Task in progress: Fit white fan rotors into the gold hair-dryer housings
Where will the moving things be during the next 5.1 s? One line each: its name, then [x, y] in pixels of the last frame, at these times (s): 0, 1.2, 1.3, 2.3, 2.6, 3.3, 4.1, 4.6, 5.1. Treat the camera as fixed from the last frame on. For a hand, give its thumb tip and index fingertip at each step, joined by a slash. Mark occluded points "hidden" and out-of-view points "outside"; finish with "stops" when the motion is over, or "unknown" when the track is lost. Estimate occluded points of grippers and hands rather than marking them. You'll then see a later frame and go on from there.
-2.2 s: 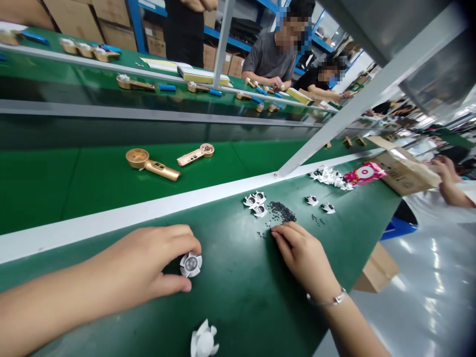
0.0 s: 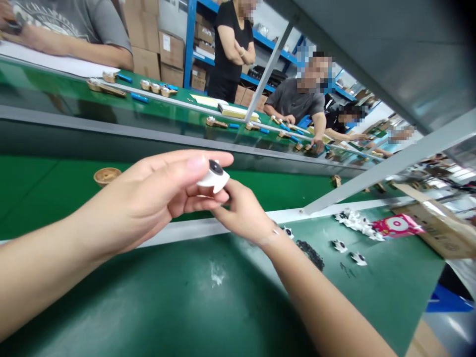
gold housing: hidden [245, 238] [245, 231] [202, 184] [141, 175] stops
white fan rotor: [213, 176] [233, 228] [240, 221] hidden hidden hidden hidden hidden hidden
bunch of white fan rotors: [358, 223] [358, 223] [358, 223] [358, 223] [358, 223] [362, 218] [304, 233] [196, 286] [188, 318]
left hand: [216, 156]/[233, 162] [246, 245]/[247, 222] [246, 243]/[251, 215] unknown
right hand: [216, 211]/[219, 189] [241, 250]/[251, 216] [243, 244]/[255, 216] [221, 173]/[237, 169] [386, 228]/[392, 216] [365, 218]/[365, 210] [366, 261]/[367, 238] [248, 346]/[246, 271] [307, 235]/[301, 232]

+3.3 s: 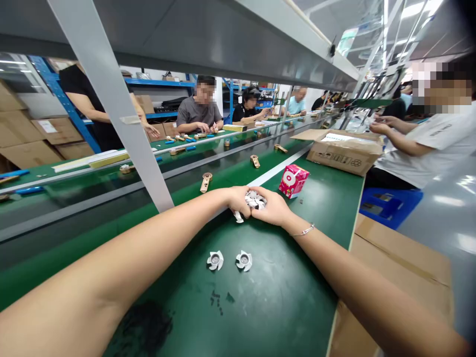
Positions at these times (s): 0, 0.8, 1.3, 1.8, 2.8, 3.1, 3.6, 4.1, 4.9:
gold housing: [206, 181] [206, 181] [206, 181] [206, 181] [206, 181] [206, 181] [206, 181] [169, 210] [99, 321]
bunch of white fan rotors: [254, 200] outside outside hidden hidden hidden hidden hidden hidden

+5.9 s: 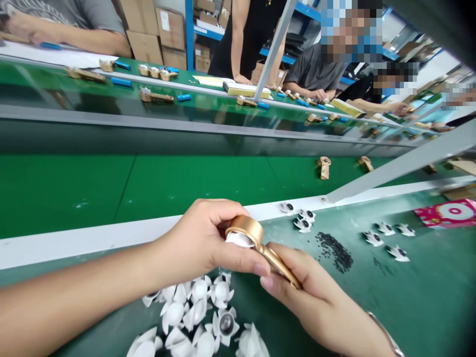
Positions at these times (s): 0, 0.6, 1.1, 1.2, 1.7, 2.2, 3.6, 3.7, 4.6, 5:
gold housing: [260, 246] [238, 167] [234, 171] stops
gold housing: [324, 168] [324, 168] [324, 168] [324, 168] [324, 168] [324, 168] [282, 227] [280, 227] [269, 241] [264, 212]
white fan rotor: [221, 292] [225, 279] [228, 258] [228, 258] [264, 252] [279, 261] [258, 225] [258, 226] [251, 241] [249, 205]
left hand: [268, 271]/[244, 242] [239, 291]/[232, 259] [237, 281]/[234, 256] [238, 281]/[234, 256] [276, 274]/[273, 250] [292, 286]/[281, 253] [271, 236]/[263, 225] [272, 238]/[265, 228] [270, 266]/[256, 218] [250, 249]/[237, 204]
right hand: [260, 272]/[267, 286] [242, 176]/[256, 181] [334, 269]/[323, 264] [329, 266]/[318, 263] [312, 258]/[309, 270] [295, 267]/[292, 276] [268, 243]/[267, 236] [268, 245]/[268, 239] [264, 264]/[270, 270] [258, 221]/[263, 229]

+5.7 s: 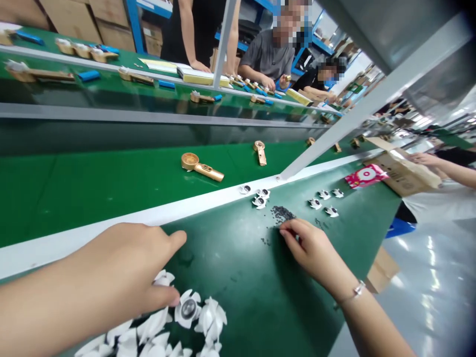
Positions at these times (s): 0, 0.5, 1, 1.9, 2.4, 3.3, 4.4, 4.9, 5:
gold housing: [260, 152] [260, 152] [260, 152] [226, 149] [230, 200] [198, 223] [193, 160] stops
white fan rotor: [164, 280] [197, 241] [210, 254] [174, 183] [185, 211] [172, 220] hidden hidden hidden
white fan rotor: hidden hidden hidden [105, 305] [105, 305] [105, 305] [170, 263] stops
left hand: [172, 286]/[176, 253] [211, 255]/[206, 242] [225, 284]/[227, 241] [189, 182]/[192, 169] [206, 229]/[196, 196] [202, 231]/[195, 198] [166, 269]/[156, 272] [163, 276]/[154, 280] unknown
right hand: [285, 229]/[282, 233] [277, 228]/[277, 239] [231, 248]/[222, 253] [222, 154]/[226, 154] [225, 221]/[229, 227] [201, 251]/[193, 251] [285, 230]/[282, 230] [277, 226]/[276, 233] [277, 225]/[276, 232]

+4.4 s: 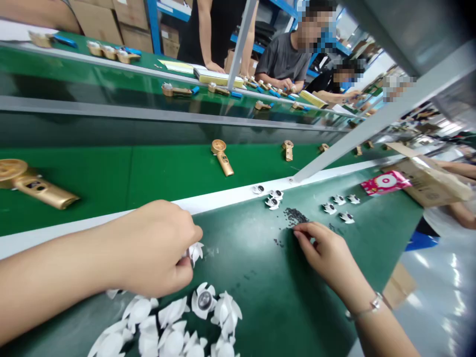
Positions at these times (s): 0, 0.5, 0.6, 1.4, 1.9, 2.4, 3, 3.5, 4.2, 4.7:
gold housing: [288, 150] [288, 150] [288, 150] [288, 150] [261, 149] [254, 155] [228, 204] [205, 228] [224, 160] [215, 165]
white fan rotor: [193, 253] [197, 254] [200, 253] [230, 245] [213, 195] [198, 190] [196, 201] [192, 208] hidden hidden
white fan rotor: hidden [178, 258] [177, 259] [177, 259] [177, 259] [177, 259] [177, 259] [177, 259] [184, 253] [199, 235]
right hand: [299, 232]/[295, 232] [290, 227]/[288, 235] [290, 226]/[289, 234] [249, 243]/[244, 250] [259, 153]/[260, 157] [249, 169]/[249, 174] [234, 226]/[238, 231] [215, 251]/[218, 256] [238, 170]/[247, 170] [288, 234]/[282, 234]

